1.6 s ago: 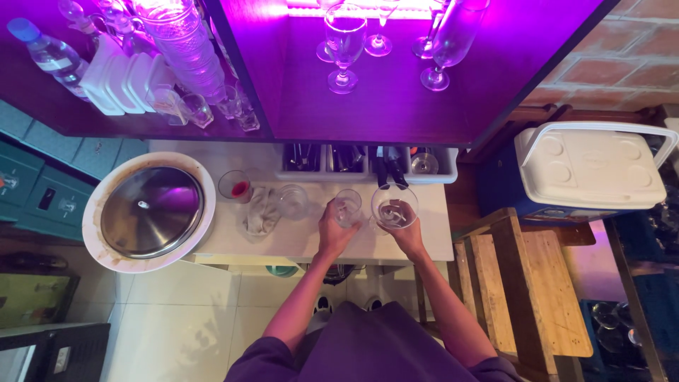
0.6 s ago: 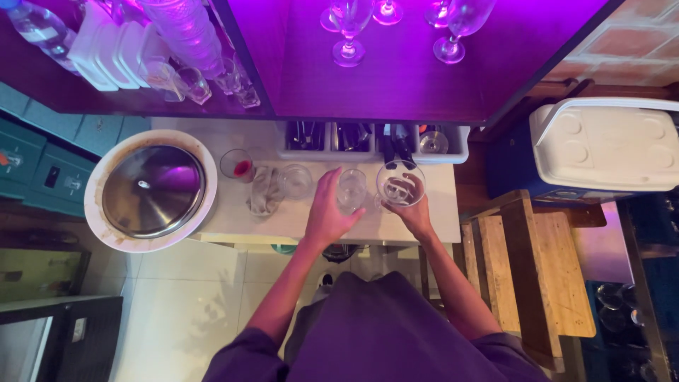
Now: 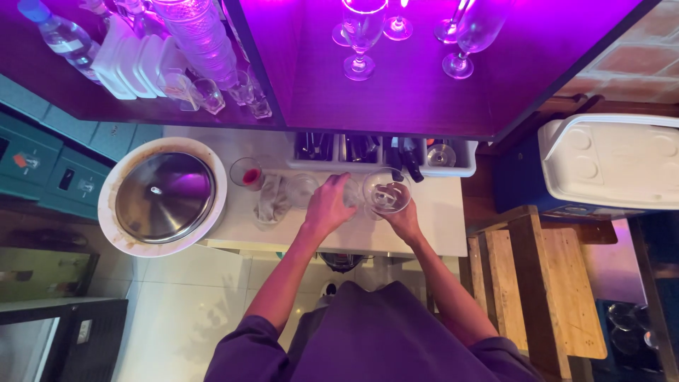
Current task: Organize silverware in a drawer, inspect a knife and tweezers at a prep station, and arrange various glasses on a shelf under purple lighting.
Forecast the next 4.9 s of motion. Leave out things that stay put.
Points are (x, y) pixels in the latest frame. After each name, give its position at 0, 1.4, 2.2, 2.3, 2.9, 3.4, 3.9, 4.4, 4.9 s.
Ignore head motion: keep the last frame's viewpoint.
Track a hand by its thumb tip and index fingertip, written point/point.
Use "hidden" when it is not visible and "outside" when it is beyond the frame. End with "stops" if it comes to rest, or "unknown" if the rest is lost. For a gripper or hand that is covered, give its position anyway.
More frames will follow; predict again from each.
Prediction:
slim clear stemmed glass: (350, 194) (327, 185) stops
clear margarita glass: (386, 194) (361, 182) stops
clear stemmed goblet: (362, 32) (364, 22) (396, 157) (405, 194) (343, 230) (261, 212) (255, 200) (249, 188) (257, 200)
tall clear hurricane glass: (474, 30) (474, 30) (498, 83) (489, 136) (423, 210) (314, 219) (291, 210) (286, 200) (292, 202)
left hand: (355, 208)/(347, 172) (394, 31)/outside (418, 185)/(386, 119) (424, 221)/(401, 162) (364, 246)/(333, 207) (284, 216)/(245, 197) (274, 204)/(235, 187) (271, 194)/(233, 170) (277, 208)/(240, 185)
right hand: (374, 209)/(389, 185) (461, 92)/(489, 69) (455, 106)/(504, 70) (452, 155)/(498, 121) (402, 225)/(423, 197) (305, 237)/(314, 203) (283, 226)/(301, 191) (279, 217)/(300, 185) (284, 219)/(311, 194)

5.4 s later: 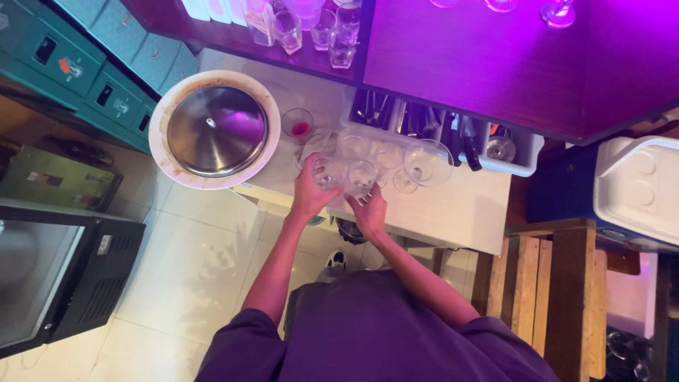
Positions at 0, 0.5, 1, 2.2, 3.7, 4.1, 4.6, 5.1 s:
clear martini glass: outside outside outside outside (465, 205) (463, 202) (464, 208) (464, 208)
clear margarita glass: (501, 3) (501, 3) (501, 3) outside (578, 230) (604, 214) (620, 52) outside
left hand: (343, 188)/(319, 153) (342, 189)/(312, 144) (330, 165)/(313, 139) outside (469, 221)/(474, 213) (470, 214)/(471, 207) (435, 255)/(432, 232) (410, 244)/(411, 225)
right hand: (346, 196)/(366, 182) (347, 196)/(369, 182) (368, 254)/(386, 252) (502, 7)/(512, 3) (543, 236)/(550, 229) (565, 221)/(576, 213) (562, 84)/(571, 76) (511, 5)/(519, 8)

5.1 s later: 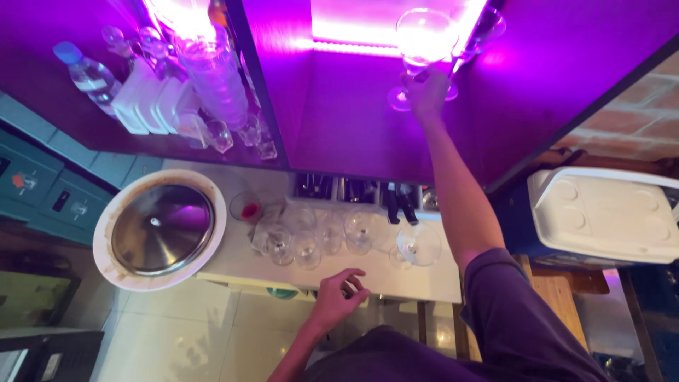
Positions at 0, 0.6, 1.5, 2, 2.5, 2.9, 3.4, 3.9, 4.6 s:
clear margarita glass: (421, 48) (401, 50) (414, 43) (428, 30) (425, 35) (426, 33) (425, 36) (436, 32) (373, 106)
clear margarita glass: (472, 45) (472, 45) (480, 36) (482, 31) (477, 37) (479, 34) (483, 38) (495, 35) (426, 113)
left hand: (367, 294)/(364, 274) (377, 151)/(376, 142) (404, 83)/(401, 74) (415, 72)/(412, 68) (414, 73)/(409, 72) (414, 73)/(410, 73) (412, 76)/(407, 73) (414, 90)/(408, 79) (384, 238)/(379, 224)
right hand: (405, 74)/(412, 76) (388, 77)/(397, 75) (447, 78)/(455, 78) (448, 73)/(454, 74) (446, 79)/(452, 79) (448, 78)/(453, 77) (451, 81)/(455, 80) (455, 92)/(466, 82) (424, 225)/(423, 221)

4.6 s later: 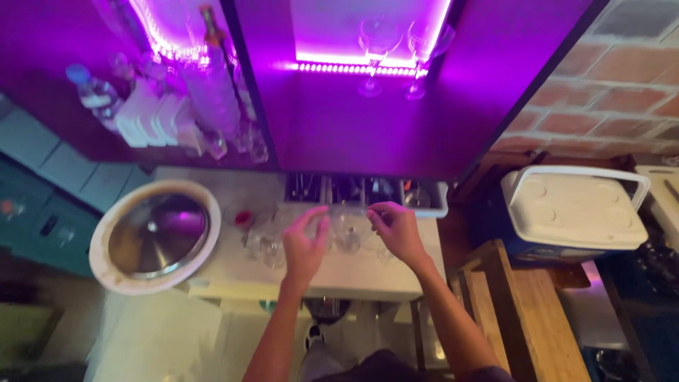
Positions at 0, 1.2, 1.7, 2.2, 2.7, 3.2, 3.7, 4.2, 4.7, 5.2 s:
clear margarita glass: (349, 228) (349, 228) (338, 218) (331, 216) (339, 197) (325, 126) (334, 91) (327, 82) (328, 67) (322, 46)
left hand: (330, 223)/(326, 211) (297, 218)/(295, 204) (326, 231)/(334, 184) (318, 240)/(320, 181) (314, 242)/(320, 200) (321, 164)/(319, 159) (338, 108)/(333, 104) (332, 109)/(326, 103) (323, 133)/(319, 110) (320, 106)/(314, 93)
right hand: (370, 213)/(370, 210) (338, 242)/(344, 226) (325, 241)/(340, 187) (328, 241)/(332, 186) (311, 230)/(319, 147) (343, 127)/(356, 107) (328, 143)/(330, 123) (324, 138)/(323, 119) (336, 128)/(330, 106) (325, 110)/(323, 88)

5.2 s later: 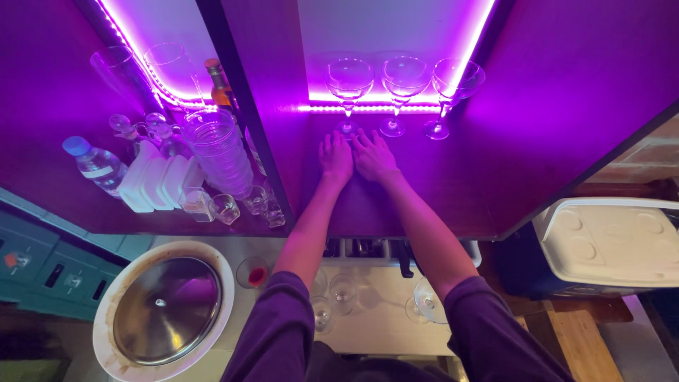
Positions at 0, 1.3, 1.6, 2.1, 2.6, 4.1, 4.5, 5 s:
clear martini glass: (428, 302) (428, 302) (428, 302) (428, 302) (428, 302) (472, 342) (466, 280) (445, 179)
left hand: (347, 150)/(340, 136) (348, 147)/(344, 128) (348, 148)/(343, 129) (354, 147)/(346, 124) (387, 204)/(383, 188) (439, 335)/(432, 303) (422, 279)/(417, 237) (414, 165)/(403, 146)
right hand: (355, 156)/(351, 132) (365, 147)/(374, 127) (365, 148)/(374, 128) (365, 148)/(375, 124) (432, 203)/(440, 187) (539, 350)/(498, 311) (562, 300)/(509, 247) (510, 167)/(477, 151)

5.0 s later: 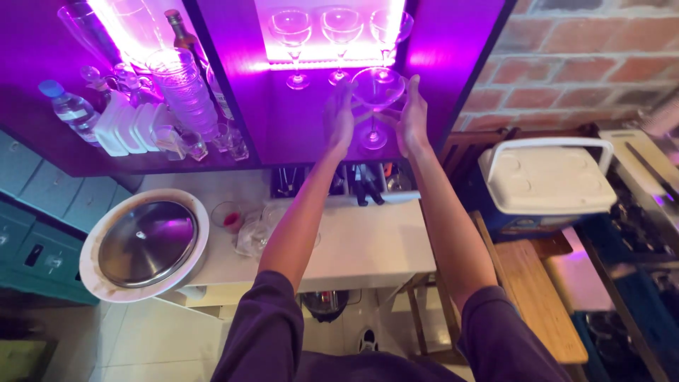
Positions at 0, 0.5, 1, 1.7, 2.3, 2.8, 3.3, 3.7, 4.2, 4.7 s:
slim clear stemmed glass: (308, 220) (308, 220) (308, 220) (308, 220) (308, 220) (308, 220) (308, 220) (304, 213) (313, 226) (328, 223)
tall clear hurricane glass: (291, 235) (291, 235) (291, 235) (291, 235) (291, 235) (291, 235) (291, 235) (282, 228) (287, 231) (300, 218)
clear martini glass: (377, 100) (372, 88) (386, 94) (392, 77) (393, 76) (387, 84) stops
left hand: (347, 84)/(342, 77) (345, 86)/(351, 81) (365, 139)/(369, 126) (372, 119)/(375, 103) (371, 120)/(377, 101) (300, 170)/(300, 157) (235, 230)/(230, 218) (277, 233)/(252, 208) (277, 245)/(264, 222) (287, 236)/(274, 203)
right hand: (418, 77)/(400, 76) (406, 69)/(392, 70) (376, 145)/(373, 122) (372, 118)/(379, 100) (374, 119)/(380, 99) (332, 173)/(330, 160) (312, 228)/(315, 198) (295, 229)/(304, 196) (302, 237)/(317, 211) (313, 234)/(331, 205)

